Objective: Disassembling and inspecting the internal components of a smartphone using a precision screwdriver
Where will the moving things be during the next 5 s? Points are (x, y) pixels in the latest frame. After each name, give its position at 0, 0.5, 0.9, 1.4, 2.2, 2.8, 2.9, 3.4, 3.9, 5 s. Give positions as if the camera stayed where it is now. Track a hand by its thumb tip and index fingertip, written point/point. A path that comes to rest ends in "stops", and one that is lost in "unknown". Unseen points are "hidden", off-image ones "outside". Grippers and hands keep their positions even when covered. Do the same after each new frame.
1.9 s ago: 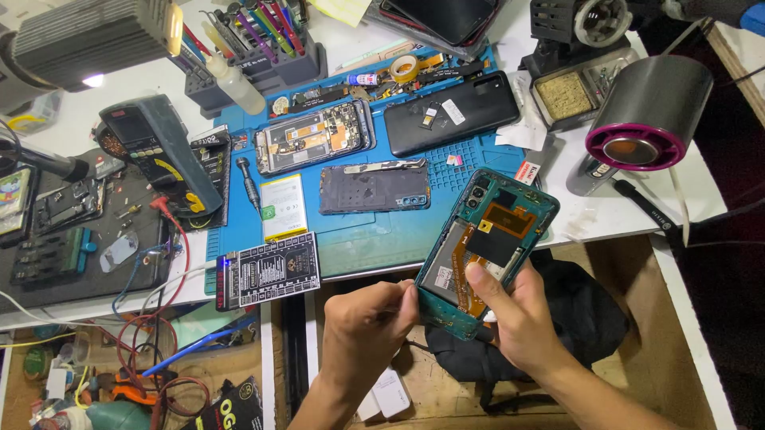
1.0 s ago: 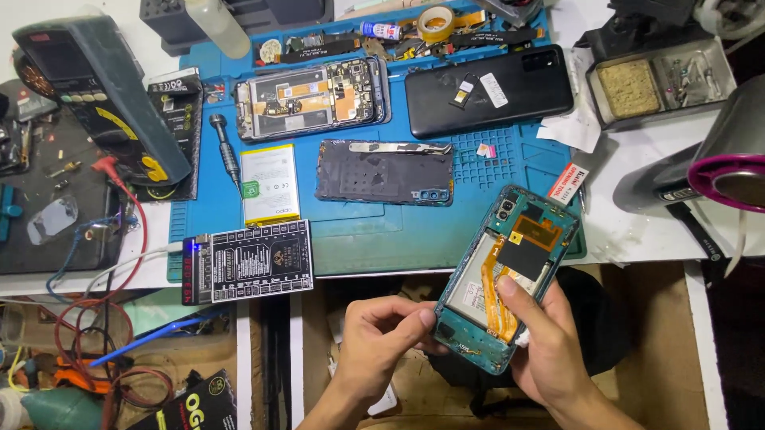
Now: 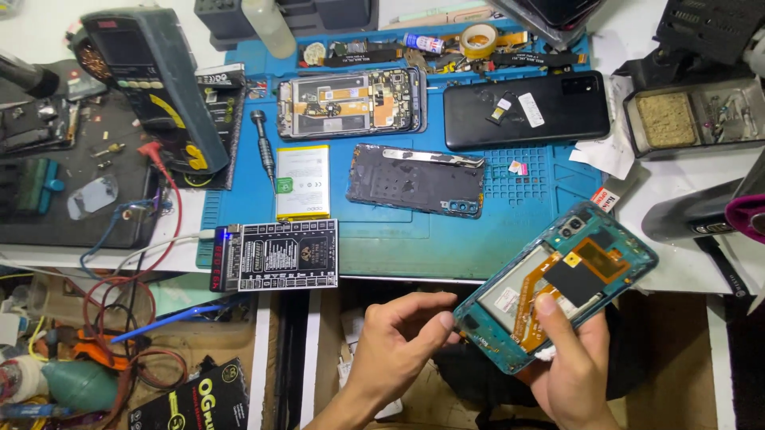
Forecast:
opened teal smartphone: (555, 288) (590, 283) (557, 293) (540, 294) (526, 289) (521, 282) (520, 282) (518, 280) (491, 290) (431, 263)
precision screwdriver: (264, 148) (264, 148) (264, 148) (236, 107) (386, 264) (433, 280) (433, 280) (407, 268) (346, 297) (313, 349)
crumpled white tissue wad: (545, 352) (568, 350) (544, 357) (533, 357) (504, 354) (493, 342) (493, 342) (494, 343) (481, 355) (457, 354)
left hand: (450, 319)/(457, 300) (234, 180)/(249, 146) (242, 149)/(240, 136) (251, 138)/(225, 118) (390, 270)/(387, 240) (435, 293)/(440, 255) (435, 292)/(443, 255) (408, 275)/(398, 234) (329, 294)/(319, 259) (298, 354)/(275, 307)
right hand: (544, 297)/(550, 254) (580, 293)/(599, 241) (549, 304)/(554, 264) (537, 303)/(531, 267) (523, 309)/(514, 283) (507, 302)/(504, 280) (506, 302)/(504, 283) (506, 301)/(503, 281) (492, 309)/(480, 298) (441, 300)/(420, 336)

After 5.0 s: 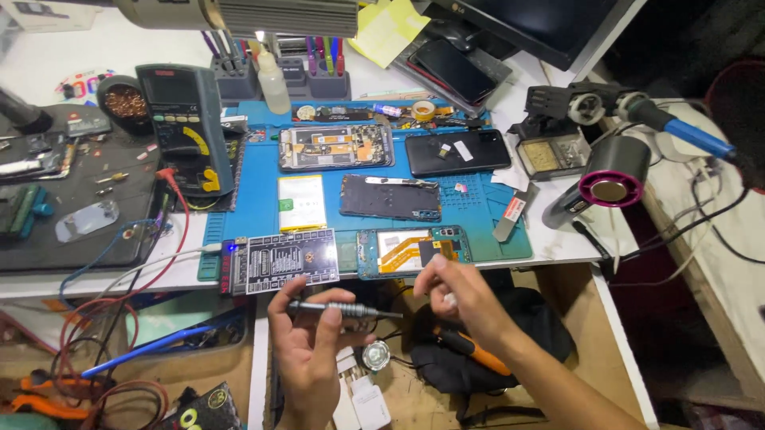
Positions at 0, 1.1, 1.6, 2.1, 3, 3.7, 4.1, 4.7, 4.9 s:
precision screwdriver: (342, 309) (346, 298) (326, 268) (370, 214) hidden hidden hidden (381, 212) (375, 209)
crumpled white tissue wad: (449, 301) hidden (520, 262) hidden hidden hidden hidden hidden hidden
left hand: (333, 311)/(305, 282) (336, 301)/(306, 275) (327, 277)/(293, 241) (370, 225)/(374, 193) (360, 221)/(382, 210) (407, 194)/(377, 192) (403, 197)/(373, 189) (371, 221)/(384, 208) (398, 212)/(375, 197)
right hand: (434, 261)/(419, 298) (425, 285)/(411, 290) (539, 230)/(531, 202) (404, 293)/(404, 281) (413, 277)/(391, 254) stops

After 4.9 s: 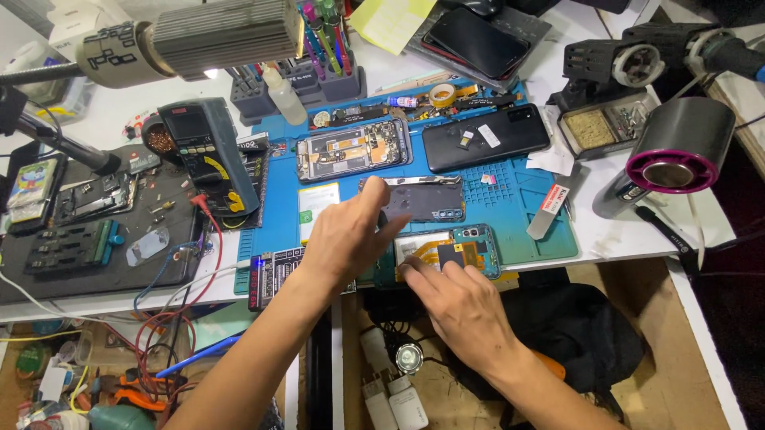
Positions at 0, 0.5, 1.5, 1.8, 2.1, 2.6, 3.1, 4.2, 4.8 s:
left hand: (407, 219)/(380, 206) (409, 213)/(380, 206) (405, 237)/(379, 207) (397, 253)/(388, 216) (401, 249)/(396, 190) (393, 249)/(384, 215) (361, 246)/(389, 212) (405, 241)/(381, 200) (383, 238)/(389, 202)
right hand: (430, 286)/(405, 265) (416, 302)/(409, 289) (433, 302)/(403, 275) (436, 304)/(402, 273) (441, 307)/(404, 275) (438, 307)/(403, 274) (439, 311)/(402, 271) (453, 306)/(404, 266) (446, 313)/(406, 270)

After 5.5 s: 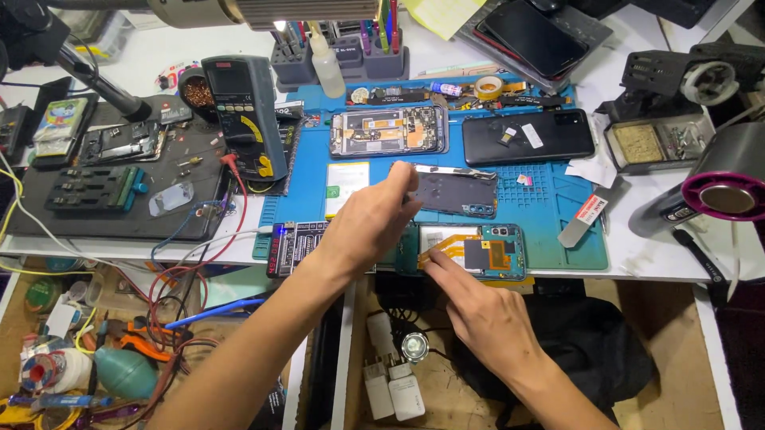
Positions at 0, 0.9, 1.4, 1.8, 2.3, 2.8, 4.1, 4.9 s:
opened teal smartphone: (460, 251) (460, 247) (461, 249) (464, 256) (466, 271) (464, 245) (464, 250) (533, 254)
precision screwdriver: (408, 197) (389, 208) (383, 206) (402, 208) (402, 196) (401, 185) (402, 222) (428, 289)
left hand: (417, 207)/(404, 194) (401, 217)/(397, 202) (379, 237)/(375, 236) (400, 230)/(386, 222) (419, 205)/(418, 212) (432, 197)/(406, 196) (403, 249)/(387, 226) (472, 294)/(469, 279)
right hand: (456, 299)/(427, 263) (459, 299)/(429, 262) (459, 297)/(431, 267) (444, 294)/(429, 277) (443, 308)/(427, 283) (451, 277)/(427, 258) (437, 309)/(415, 312) (508, 269)/(524, 232)

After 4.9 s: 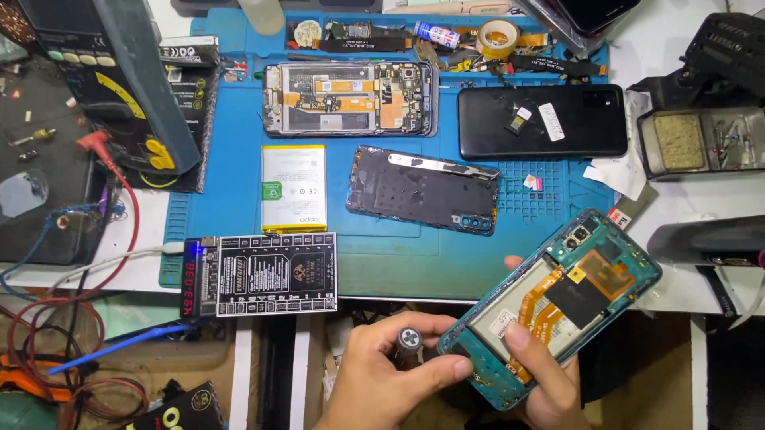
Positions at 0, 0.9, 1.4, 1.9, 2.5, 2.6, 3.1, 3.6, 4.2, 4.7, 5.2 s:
opened teal smartphone: (550, 309) (557, 308) (563, 316) (594, 319) (572, 320) (562, 321) (520, 358) (468, 420) outside outside (466, 380)
precision screwdriver: (409, 346) (412, 342) (388, 330) (420, 363) (399, 346) (388, 343) (335, 330) (349, 347) (322, 429) (378, 410) (416, 331)
crumpled white tissue wad: hidden hidden hidden hidden (505, 391) (517, 375) hidden hidden hidden hidden hidden
left hand: (468, 362)/(461, 331) (457, 341)/(460, 319) (432, 323)/(447, 324) (473, 371)/(484, 351) (452, 352)/(452, 316) (436, 340)/(439, 303) (382, 320)/(401, 293) (400, 352)/(421, 340) outside outside (448, 344)/(463, 334)
right hand: (517, 329)/(532, 262) (513, 329)/(536, 267) (523, 337)/(534, 272) (556, 334)/(579, 266) (515, 360)/(557, 271) (493, 369)/(541, 272) (560, 327)/(492, 287) (462, 386)/(423, 359) (460, 383)/(419, 310) (458, 393)/(413, 322) (456, 327)/(435, 302)

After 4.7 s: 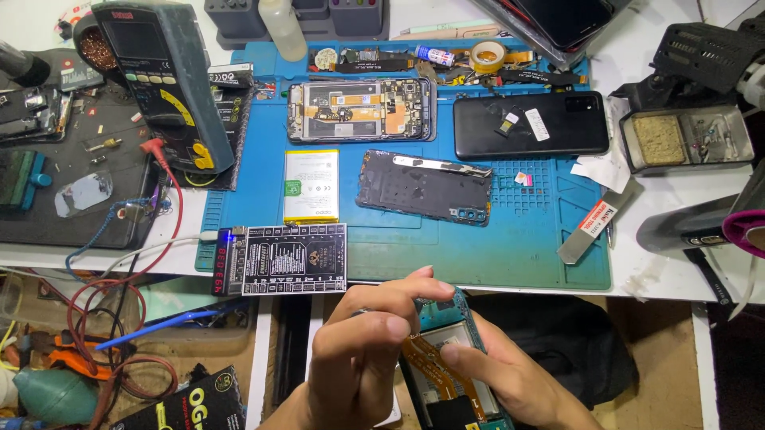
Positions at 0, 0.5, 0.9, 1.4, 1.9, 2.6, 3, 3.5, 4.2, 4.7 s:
opened teal smartphone: (452, 376) (462, 353) (442, 297) (434, 322) (437, 323) (436, 325) (437, 321) stops
precision screwdriver: (365, 315) (400, 269) (421, 240) (442, 212) (436, 208) (439, 219) (438, 214) (414, 213) (410, 225) (410, 229)
left hand: (383, 336)/(393, 333) (434, 296)/(442, 278) (480, 199)/(457, 173) (456, 233)/(447, 203) (475, 222)/(434, 185) (482, 247)/(438, 198) (466, 245)/(441, 194) (427, 232)/(426, 203) (424, 242)/(414, 218) (424, 245)/(415, 222)
right hand: (445, 342)/(410, 295) (451, 303)/(433, 284) (440, 253)/(440, 216) (432, 279)/(417, 252) (434, 272)/(415, 256) (435, 273)/(427, 235) (437, 274)/(434, 229) (439, 270)/(425, 245) stops

